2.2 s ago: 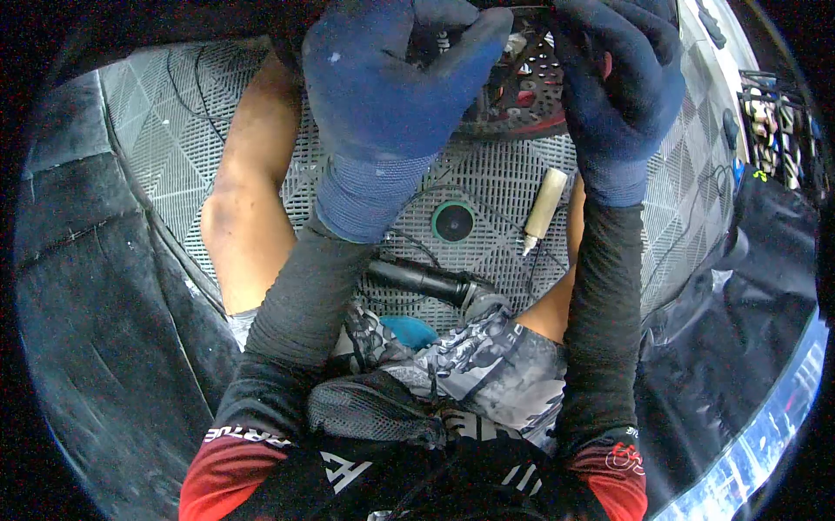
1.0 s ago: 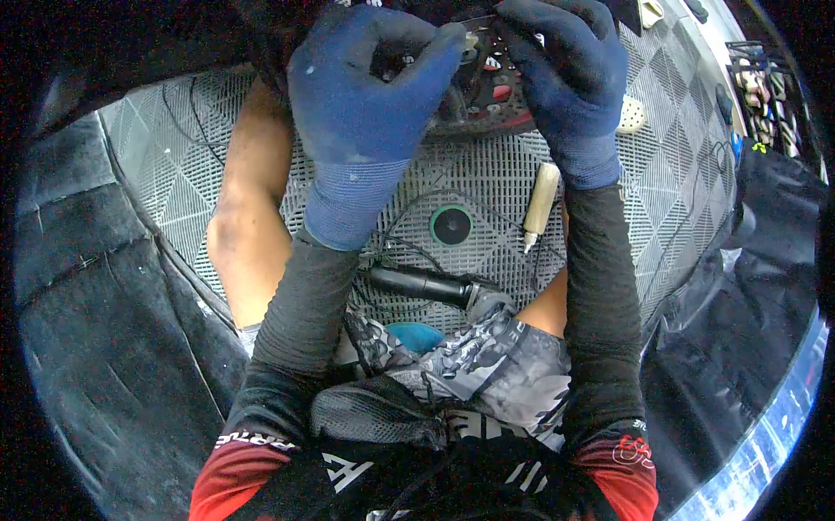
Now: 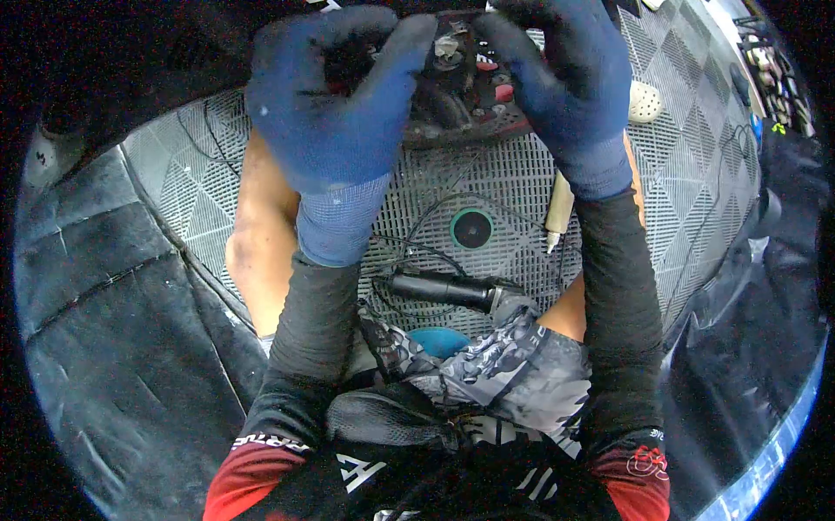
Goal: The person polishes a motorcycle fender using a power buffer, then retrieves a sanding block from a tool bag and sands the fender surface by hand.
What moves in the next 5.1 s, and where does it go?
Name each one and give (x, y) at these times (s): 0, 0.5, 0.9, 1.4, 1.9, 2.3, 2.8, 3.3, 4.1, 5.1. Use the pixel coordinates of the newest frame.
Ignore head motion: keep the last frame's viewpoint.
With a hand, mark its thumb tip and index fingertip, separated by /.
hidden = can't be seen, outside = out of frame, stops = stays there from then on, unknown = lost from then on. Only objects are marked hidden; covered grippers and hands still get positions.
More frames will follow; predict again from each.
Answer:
flat metal blade with yellow tape: (454, 14) (464, 14) (469, 14) (464, 17) (464, 13) (492, 9) (549, 52) (563, 66) (493, 65) (392, 41)
left hand: (424, 36)/(389, 34) (433, 37)/(400, 30) (427, 36)/(402, 28) (419, 40)/(321, 21) (420, 39)/(327, 30) (384, 58)/(353, 42) (445, 53)/(478, 30) (450, 72)/(455, 25) (416, 119)/(417, 98) (397, 38)/outside
right hand: (491, 32)/(502, 7) (497, 31)/(504, 7) (498, 32)/(507, 8) (498, 30)/(510, 10) (498, 45)/(499, 17) (536, 30)/(528, 21) (581, 95)/(575, 82) (593, 108)/(590, 96) (519, 114)/(520, 97) (426, 96)/(438, 69)

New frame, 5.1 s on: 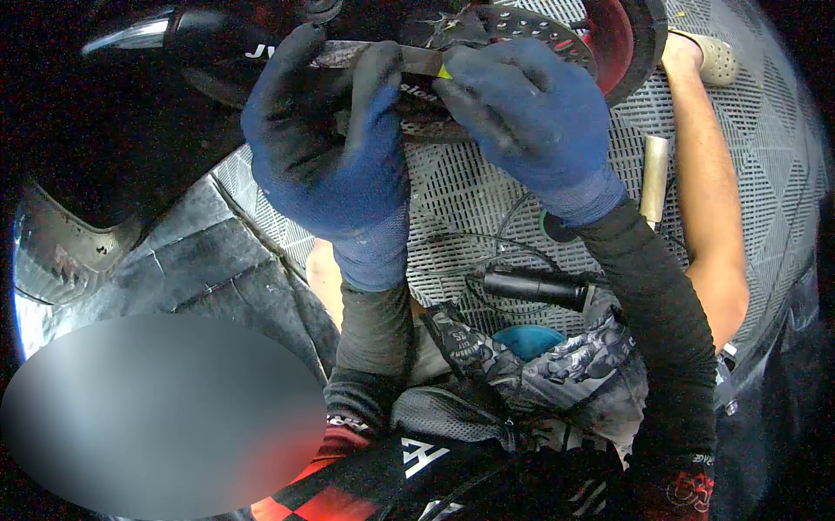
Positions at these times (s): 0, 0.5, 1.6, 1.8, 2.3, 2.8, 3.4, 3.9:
flat metal blade with yellow tape: (385, 57) (400, 45) (266, 138) (271, 138) (289, 123) (284, 127) (298, 120) (304, 122)
left hand: (384, 54)/(295, 38) (412, 53)/(329, 27) (243, 146)/(232, 148) (246, 142)/(236, 147) (268, 131)/(255, 132) (261, 136)/(247, 138) (285, 126)/(275, 127) (282, 124)/(276, 119)
right hand: (453, 99)/(451, 69) (466, 97)/(466, 68) (432, 38)/(450, 49) (440, 36)/(459, 32) (435, 52)/(452, 40) (433, 42)/(448, 53) (428, 54)/(446, 49) (464, 36)/(484, 44)

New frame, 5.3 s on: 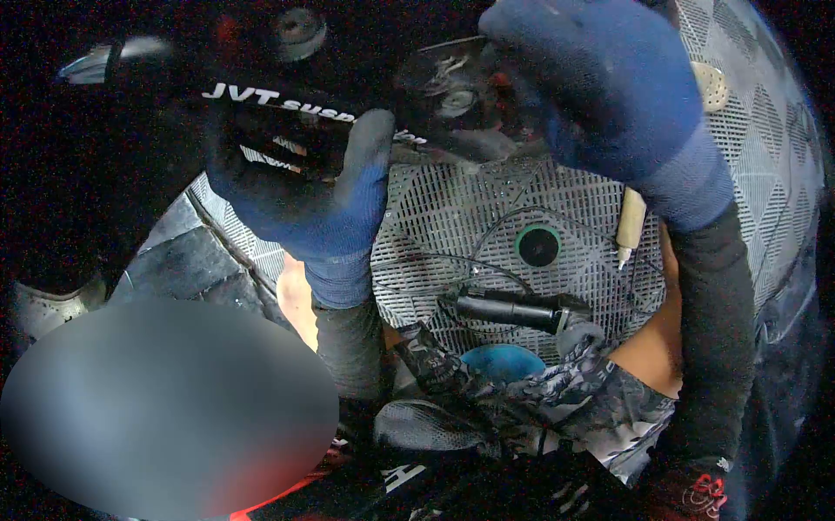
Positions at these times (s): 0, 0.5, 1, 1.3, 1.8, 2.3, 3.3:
flat metal blade with yellow tape: (454, 43) (464, 47) (474, 51) (479, 53) (505, 56) hidden hidden
left hand: (364, 107)/(218, 103) (374, 102)/(262, 84) (373, 104)/(267, 85) (376, 104)/(278, 78) (490, 105)/(328, 46) (491, 69)/(328, 39) (485, 62)/(270, 70)
right hand: (536, 98)/(487, 39) (535, 101)/(508, 51) (523, 94)/(498, 32) (540, 91)/(510, 51) (534, 94)/(514, 56) (522, 93)/(515, 62) (523, 72)/(515, 57)

